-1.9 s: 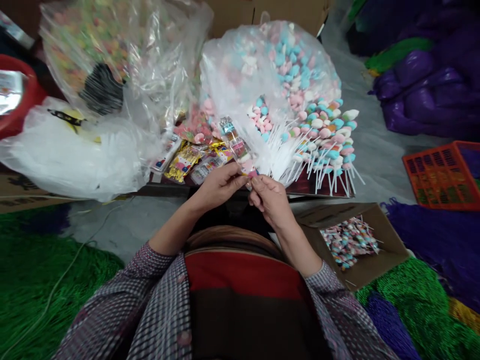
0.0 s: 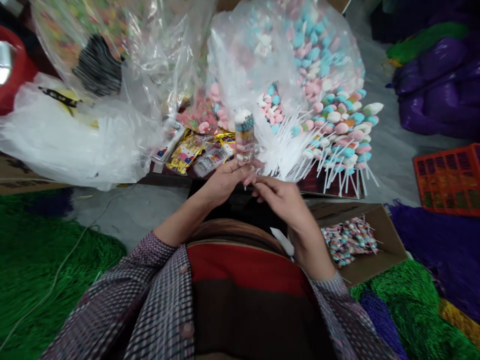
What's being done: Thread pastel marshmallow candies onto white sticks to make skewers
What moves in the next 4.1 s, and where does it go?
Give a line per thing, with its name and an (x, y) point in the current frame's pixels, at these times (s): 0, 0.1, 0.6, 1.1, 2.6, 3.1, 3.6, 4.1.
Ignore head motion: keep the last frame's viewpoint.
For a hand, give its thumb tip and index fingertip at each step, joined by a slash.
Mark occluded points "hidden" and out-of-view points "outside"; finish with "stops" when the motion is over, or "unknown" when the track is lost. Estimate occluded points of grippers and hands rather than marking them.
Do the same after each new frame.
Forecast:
marshmallow skewer in printed wrapper: (245, 143) (250, 152) (262, 156) (205, 127) (209, 122) (200, 118) (225, 129) (225, 128)
gold twist tie: hidden hidden hidden (221, 136) (223, 149) (221, 146) (226, 150) (235, 147)
left hand: (259, 164)/(258, 172) (265, 180)/(261, 188) (256, 170)/(249, 175) (203, 151)/(208, 163) (218, 133)/(218, 147) (214, 133)/(214, 144) unknown
right hand: (252, 183)/(253, 188) (278, 169)/(275, 161) (250, 156)/(256, 152) (220, 141)/(222, 142) (221, 151)/(220, 154) (224, 150)/(224, 156) (225, 150)/(224, 156) (226, 150)/(228, 157)

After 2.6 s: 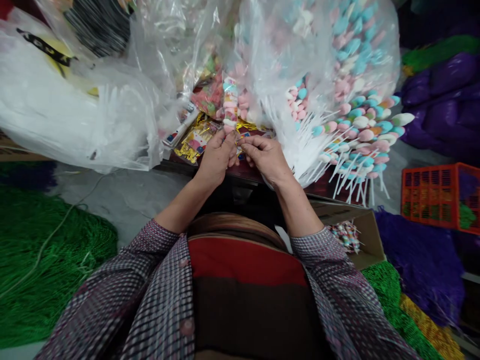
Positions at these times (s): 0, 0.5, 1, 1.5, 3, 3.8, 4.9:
marshmallow skewer in printed wrapper: (230, 108) (221, 102) (245, 118) (246, 118) (256, 117) (262, 195) (388, 249)
gold twist tie: (239, 141) (238, 137) (243, 142) (254, 141) (258, 137) hidden hidden
right hand: (237, 143)/(235, 145) (241, 142)/(239, 148) (242, 142)/(239, 149) (245, 143)/(244, 150) (248, 142)/(241, 144) (274, 154)/(261, 156) (380, 249)/(377, 258)

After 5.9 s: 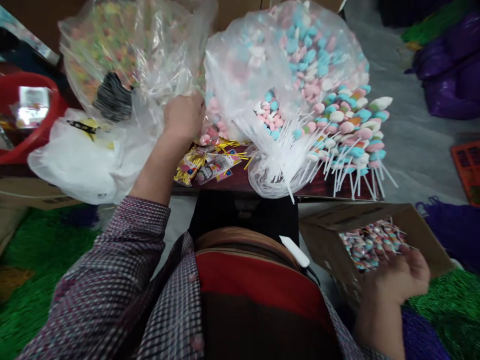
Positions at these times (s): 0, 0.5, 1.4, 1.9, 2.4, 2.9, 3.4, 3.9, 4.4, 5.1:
pastel marshmallow skewer: hidden hidden hidden (378, 148) (399, 161) (430, 165) (264, 162) (283, 171) (304, 163) (297, 164)
clear printed candy wrapper: hidden (222, 165) (222, 165) (222, 165) (228, 160) (222, 163) (231, 176) (235, 167) (242, 172) (245, 175)
left hand: (201, 105)/(201, 109) (221, 117)/(223, 109) (221, 156)/(220, 158) (223, 155)/(215, 154) (218, 150)/(214, 158) (221, 154)/(217, 159) (241, 169)/(235, 169) (234, 174)/(235, 181) (237, 180)/(239, 184) (240, 178)/(245, 178)
right hand: (391, 244)/(406, 252) (301, 184)/(295, 176) (291, 145)/(286, 143) (370, 149)/(368, 146) (385, 154)/(381, 157) (413, 151)/(443, 140) (241, 162)/(246, 159) (295, 142)/(281, 144) (349, 135)/(344, 100) (337, 140)/(323, 123)

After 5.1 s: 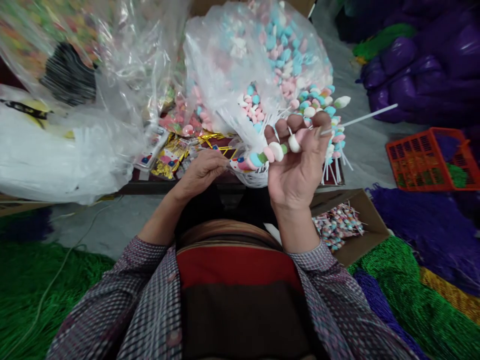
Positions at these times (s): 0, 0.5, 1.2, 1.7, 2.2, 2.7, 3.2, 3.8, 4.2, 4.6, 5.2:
pastel marshmallow skewer: (282, 149) (267, 172) (257, 177) (249, 179) (265, 161) (265, 177) (252, 178) (250, 184) (280, 158) (271, 148) (269, 146)
clear printed candy wrapper: (233, 163) (225, 151) (227, 163) (224, 158) (208, 156) (210, 152) (212, 154) (212, 150) (216, 152) (219, 158) (223, 153)
left hand: (227, 168)/(231, 169) (220, 159)/(223, 161) (229, 172)/(225, 170) (220, 159)/(214, 165) (200, 134)/(196, 164) (198, 131)/(198, 164) (201, 137)/(203, 161) (204, 139)/(204, 158) (210, 150)/(204, 168) (218, 152)/(211, 172) (220, 155)/(218, 169)
right hand: (315, 125)/(303, 111) (283, 146)/(267, 148) (237, 155)/(242, 163) (234, 150)/(239, 162) (319, 131)/(268, 150) (299, 138)/(263, 154) (229, 151)/(228, 162) (251, 137)/(235, 152) (388, 83)/(325, 84) (386, 90)/(336, 71) (376, 115)/(330, 83)

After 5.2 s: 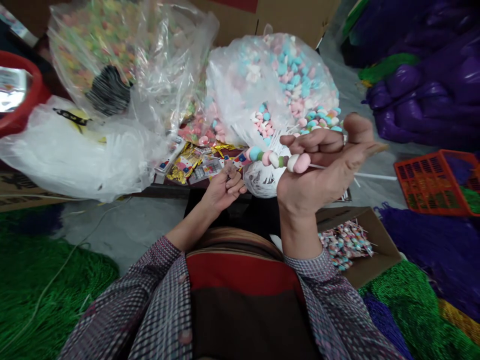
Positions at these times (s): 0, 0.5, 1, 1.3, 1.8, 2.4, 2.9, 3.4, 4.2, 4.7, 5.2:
pastel marshmallow skewer: (281, 160) (282, 166) (277, 170) (261, 193) (253, 199) (279, 176) (285, 162) (283, 168) (274, 169) (275, 161) (262, 166)
clear printed candy wrapper: (235, 163) (234, 165) (228, 165) (225, 146) (238, 160) (227, 161) (233, 167) (238, 169) (245, 172) (246, 169) hidden
left hand: (231, 164)/(230, 177) (233, 165)/(228, 177) (215, 147)/(215, 168) (206, 137)/(211, 161) (224, 149)/(218, 165) (220, 155)/(216, 176) (228, 160)/(226, 181) (229, 159)/(223, 178) (231, 165)/(226, 172) (214, 209)/(239, 150) unknown
right hand: (378, 140)/(337, 111) (388, 144)/(341, 113) (351, 132)/(317, 128) (308, 146)/(273, 149) (250, 159)/(247, 152) (349, 125)/(304, 135) (407, 123)/(360, 99) (395, 124)/(352, 115) (349, 130)/(319, 126) (328, 127)/(307, 120) (317, 124)/(296, 119)

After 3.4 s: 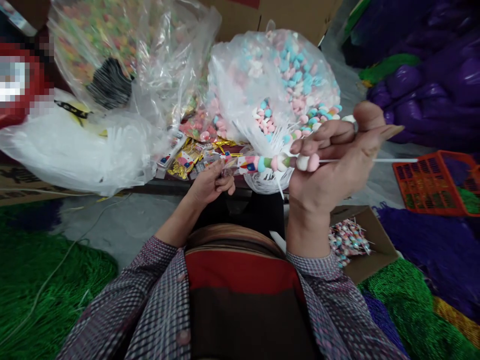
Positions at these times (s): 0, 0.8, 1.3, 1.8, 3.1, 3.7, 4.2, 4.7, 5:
pastel marshmallow skewer: (285, 162) (275, 164) (277, 155) (264, 161) (240, 125) (239, 128) (231, 131) (236, 137) (230, 137)
clear printed candy wrapper: (239, 164) (247, 166) (248, 161) hidden (229, 95) (222, 94) (216, 112) (215, 101) (209, 103)
left hand: (230, 154)/(225, 173) (233, 159)/(227, 166) (217, 199)/(241, 143) unknown
right hand: (397, 117)/(356, 107) (351, 124)/(322, 119) (330, 122)/(309, 115) (319, 119)/(298, 114) (244, 163)/(235, 166) (245, 166)/(239, 158) (251, 168)/(246, 159) (253, 172)/(247, 179) (248, 167)/(242, 169)

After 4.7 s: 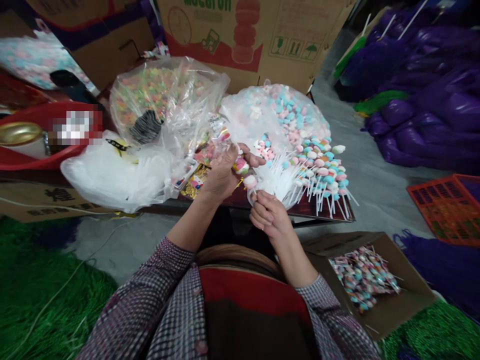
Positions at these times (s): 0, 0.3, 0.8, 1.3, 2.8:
pastel marshmallow skewer: (240, 165) (236, 165) (238, 167) (237, 170) (231, 175)
clear printed candy wrapper: (224, 140) (220, 141) (226, 147) (219, 145) (226, 168)
left hand: (236, 136)/(246, 150) (221, 128)/(233, 126) (221, 128)/(232, 135) (232, 138)/(239, 147) (239, 156)/(237, 164)
right hand: (254, 193)/(250, 200) (251, 189)/(246, 191) (257, 189)/(250, 196) (250, 194)/(249, 194) (245, 194)/(240, 198)

